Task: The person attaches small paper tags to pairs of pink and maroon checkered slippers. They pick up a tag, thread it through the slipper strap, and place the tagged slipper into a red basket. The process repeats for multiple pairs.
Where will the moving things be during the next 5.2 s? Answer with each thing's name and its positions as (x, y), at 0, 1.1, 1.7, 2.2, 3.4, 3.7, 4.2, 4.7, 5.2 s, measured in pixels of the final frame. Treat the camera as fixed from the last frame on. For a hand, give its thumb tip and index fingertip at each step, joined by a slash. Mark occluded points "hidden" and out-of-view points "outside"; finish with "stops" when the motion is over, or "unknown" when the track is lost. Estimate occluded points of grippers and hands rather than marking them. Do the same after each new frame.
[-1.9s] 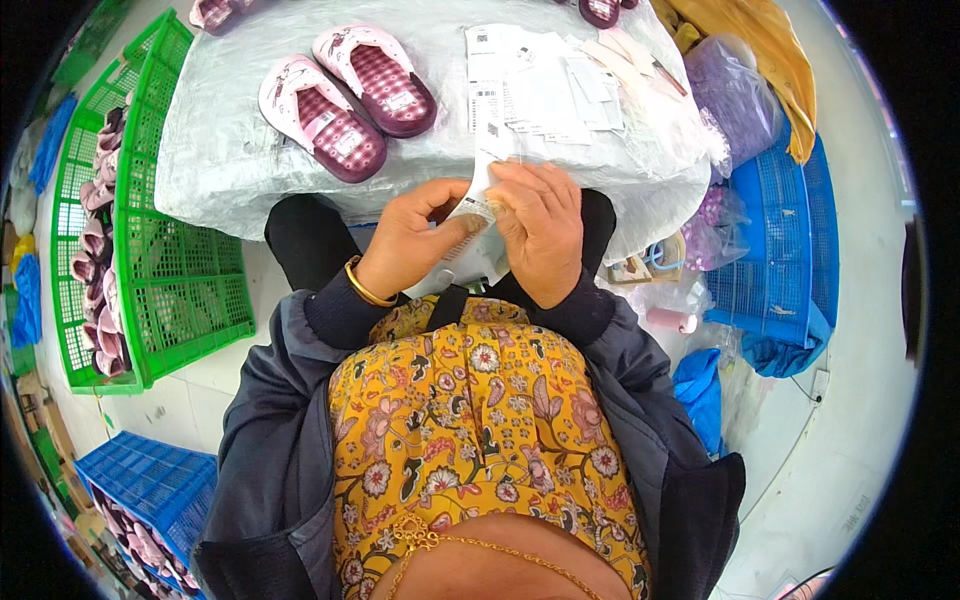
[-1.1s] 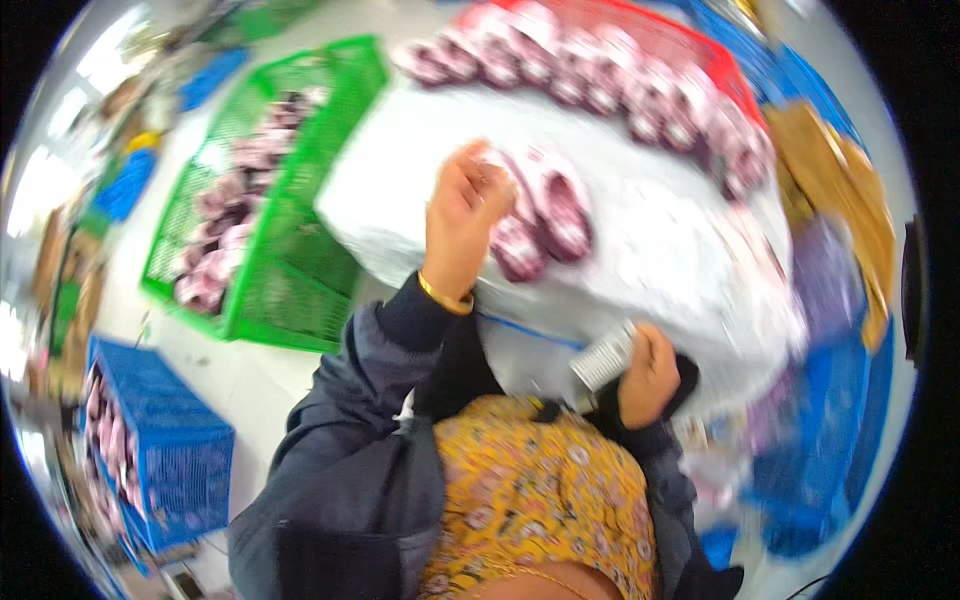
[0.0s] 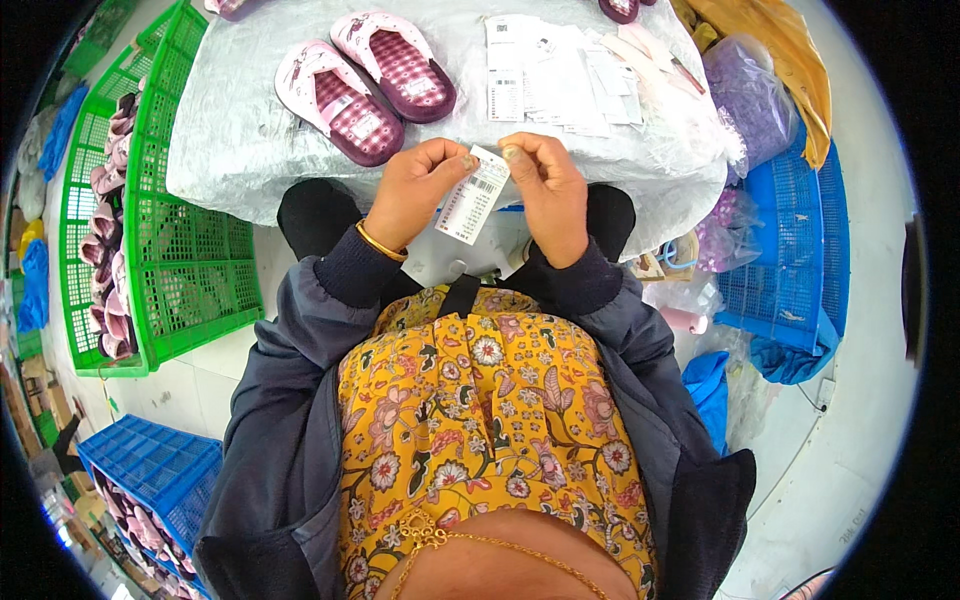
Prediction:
bunch of paper hang tags: (473, 195) (475, 195) (483, 194) (460, 222) (492, 202) (500, 224) (526, 212) (527, 230) (520, 219)
left hand: (467, 162)/(472, 167) (473, 175)/(473, 174) (477, 184)/(475, 179) (470, 192)/(472, 200) (475, 149)/(472, 141) (528, 88)/(532, 72) (531, 59)/(532, 45) (526, 44)/(531, 26) (539, 85)/(549, 64)
right hand: (509, 157)/(508, 147) (509, 170)/(510, 158) (498, 179)/(504, 167) (486, 199)/(490, 196) (506, 210)/(507, 203) (517, 223)/(518, 216) (538, 218)/(539, 215) stops

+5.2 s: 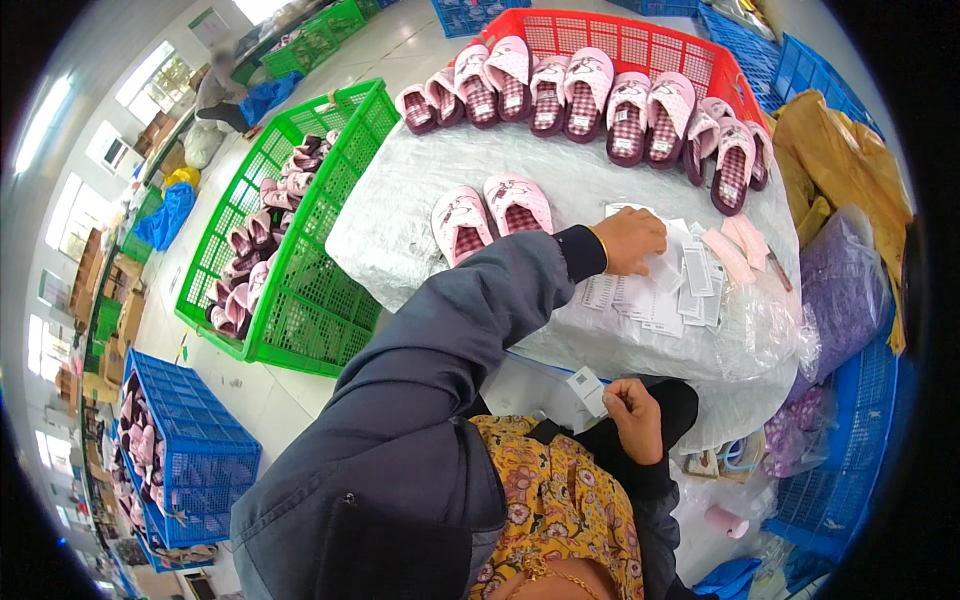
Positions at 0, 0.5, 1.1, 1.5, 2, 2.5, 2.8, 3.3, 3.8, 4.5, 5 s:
bunch of paper hang tags: (588, 390) (642, 367) (622, 368) (622, 383) (602, 405) (592, 398) (573, 403) (589, 393) (618, 388) stops
small white paper tag: (665, 273) (661, 295) (651, 331) (611, 329) (605, 363) (593, 368) (597, 360) hidden hidden hidden hidden
white QR code tag: hidden hidden hidden hidden hidden hidden hidden (642, 231) (642, 231) (652, 236) (673, 328)
left hand: (642, 274)/(655, 254) (639, 315)/(660, 297) (633, 324)/(631, 322) (592, 317)/(598, 306) (597, 344)/(602, 335) (595, 347)/(601, 352) (595, 344)/(591, 350) (610, 354)/(610, 350) (631, 240)/(625, 216) (631, 227)/(622, 212) (633, 302)/(633, 289)
right hand: (607, 397)/(608, 396) (685, 363)/(687, 357) (659, 357)/(658, 354) (636, 356)/(645, 347) (617, 348)/(631, 330) (602, 361)/(610, 351) (616, 369)/(631, 354) (612, 370)/(619, 361) (635, 376)/(636, 369) (638, 381)/(641, 374) (639, 321)/(660, 299)

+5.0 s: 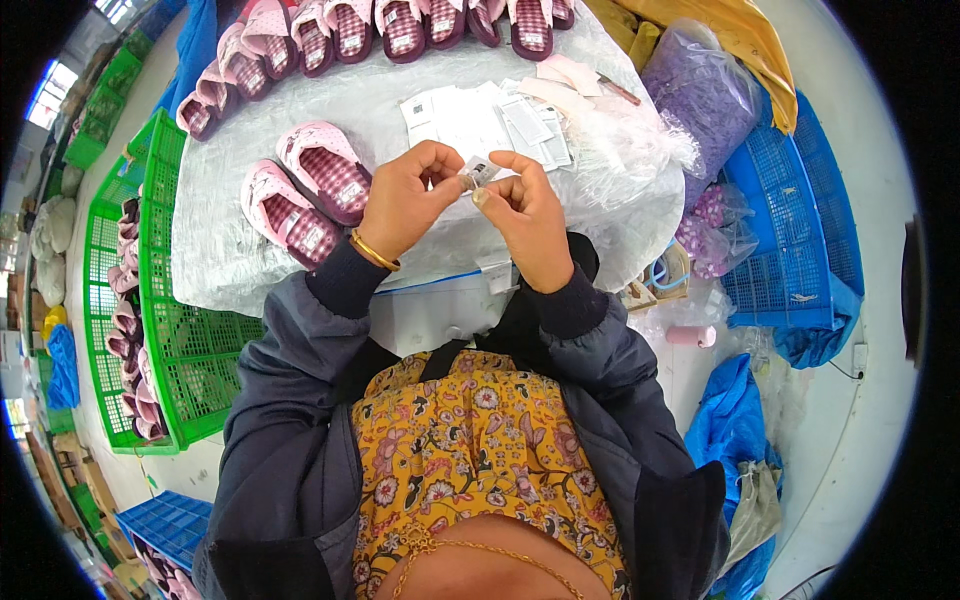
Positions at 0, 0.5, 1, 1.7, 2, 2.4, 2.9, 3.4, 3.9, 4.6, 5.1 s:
bunch of paper hang tags: (497, 273) (463, 278) (470, 276) (369, 272) (369, 275) (378, 276) (376, 279) (373, 284) (365, 276) stops
white QR code tag: (477, 171) (459, 201) (415, 240) hidden hidden hidden hidden hidden hidden hidden hidden
pair of pink checkered slippers: (307, 189) (307, 189) (307, 189) (303, 201) (317, 200) (322, 197) (323, 196) (327, 199) (308, 205) stops
left hand: (463, 180)/(457, 167) (459, 206)/(461, 191) (432, 217)/(433, 213) (303, 178)/(309, 165) (317, 168)/(318, 163) (316, 178)/(324, 175) (319, 179)/(327, 176) (318, 159)/(317, 157) (292, 160)/(293, 152) (284, 212)/(295, 203) (297, 206)/(309, 187)
right hand: (478, 194)/(492, 163) (475, 209)/(484, 190) (473, 248)/(476, 222) (351, 205)/(353, 203) (338, 179)/(340, 173) (345, 192)/(356, 173) (341, 191)/(351, 176) (335, 180)/(346, 173) (310, 166)/(314, 164) (324, 223)/(323, 202) (324, 206)/(325, 186)

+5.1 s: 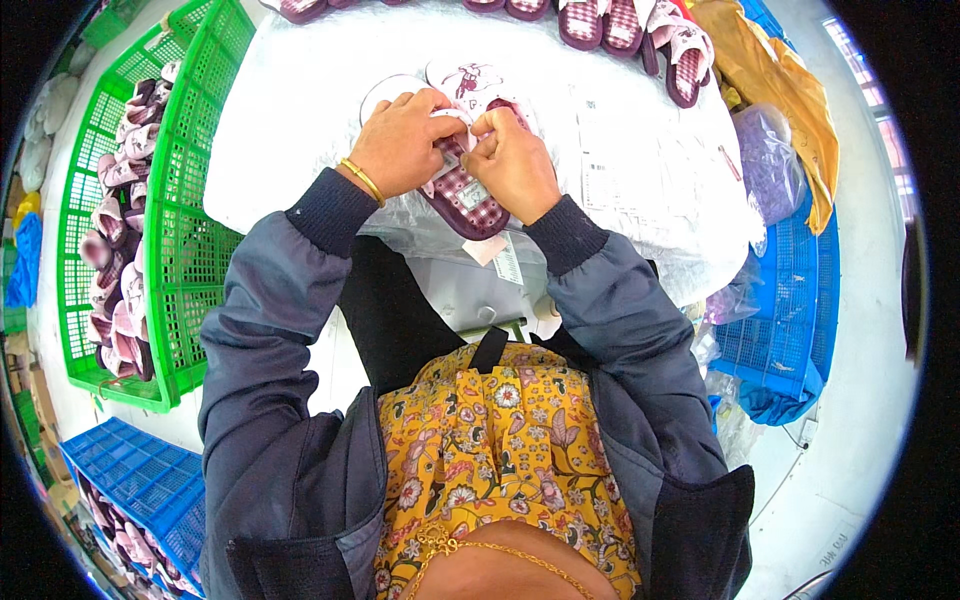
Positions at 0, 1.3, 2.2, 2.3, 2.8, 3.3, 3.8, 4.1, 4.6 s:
bunch of paper hang tags: (497, 255) (496, 253) (501, 250) (528, 227) (522, 167) (501, 179) (496, 179) (497, 166) (497, 168)
left hand: (434, 144)/(456, 129) (447, 126)/(452, 117) (447, 108)/(447, 99) (449, 111)/(449, 102) (485, 130)/(488, 122) (481, 117)/(488, 114) (480, 122)/(488, 120) (492, 137)/(500, 135) (494, 132)/(502, 130)
right hand: (471, 159)/(482, 137) (468, 148)/(477, 127) (516, 228)/(526, 214) (540, 209)/(548, 199) (532, 144)/(524, 132) (523, 153)/(522, 143) (526, 159)/(521, 146) (519, 136)/(523, 129) (514, 132)/(518, 112)

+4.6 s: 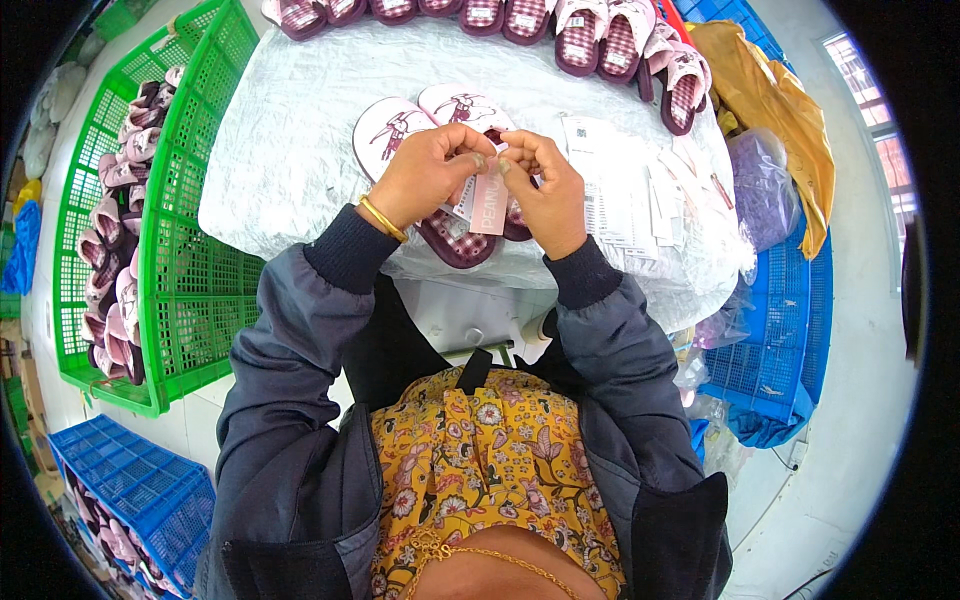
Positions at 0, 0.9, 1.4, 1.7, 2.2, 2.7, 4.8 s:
bunch of paper hang tags: (485, 198) (481, 203) (482, 208) (486, 192) (491, 184) (503, 179) hidden
left hand: (482, 162)/(491, 160) (480, 167)/(483, 159) (477, 170)/(478, 164) (469, 164)/(472, 161) (474, 239)/(473, 210) (504, 253)/(518, 220) (324, 29)/(319, 19)
right hand: (503, 162)/(508, 141) (498, 175)/(490, 167) (490, 177)/(489, 170) (499, 175)/(504, 173) (507, 183)/(511, 172) (518, 184)/(517, 175) (457, 102)/(459, 91)

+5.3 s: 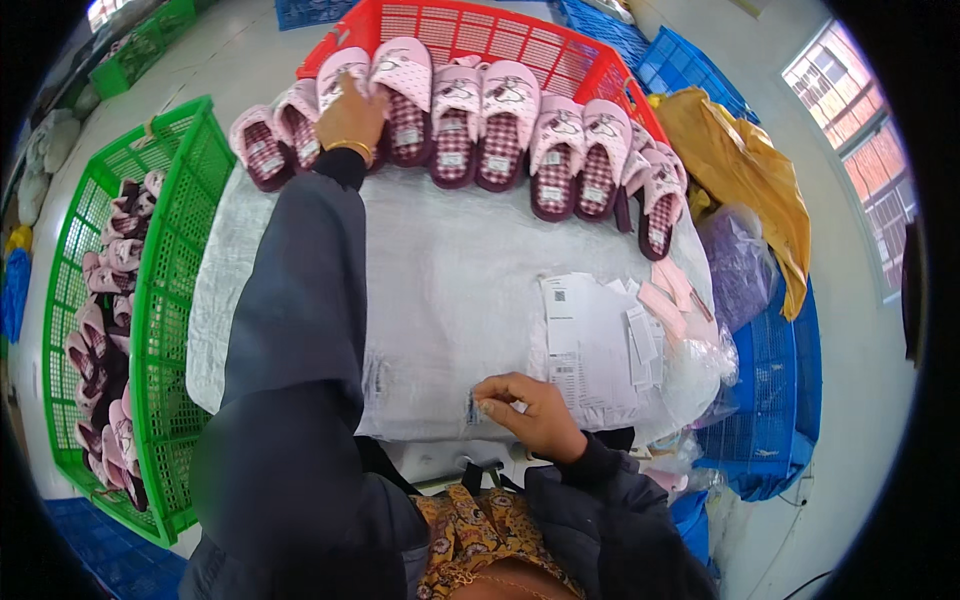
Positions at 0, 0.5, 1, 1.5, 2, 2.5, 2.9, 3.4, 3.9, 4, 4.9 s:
pair of pink checkered slippers: (375, 99) (390, 208) (409, 337) (435, 351) (414, 346) stops
pink paper tag: hidden hidden (772, 428) (642, 285) (627, 281) (629, 368) (641, 389) (680, 368) (672, 371) (672, 371) (660, 441)
left hand: (378, 93)/(345, 80) (365, 175)/(346, 154) (408, 335)/(372, 301) (497, 370)/(487, 336) (544, 391)/(537, 360) (618, 368)/(614, 369) (631, 374)/(624, 386) (688, 348)/(685, 351) (680, 352)/(677, 356) (680, 353)/(677, 356) (655, 432)/(650, 425)
right hand: (484, 407)/(479, 393) (533, 436)/(530, 423) outside/(673, 590) (649, 298)/(659, 289) (644, 294)/(643, 297) (647, 394)/(648, 390) (639, 413)/(648, 409) (653, 421)/(661, 415) (653, 456)/(660, 452) (650, 470)/(659, 467) (675, 445)/(679, 419)

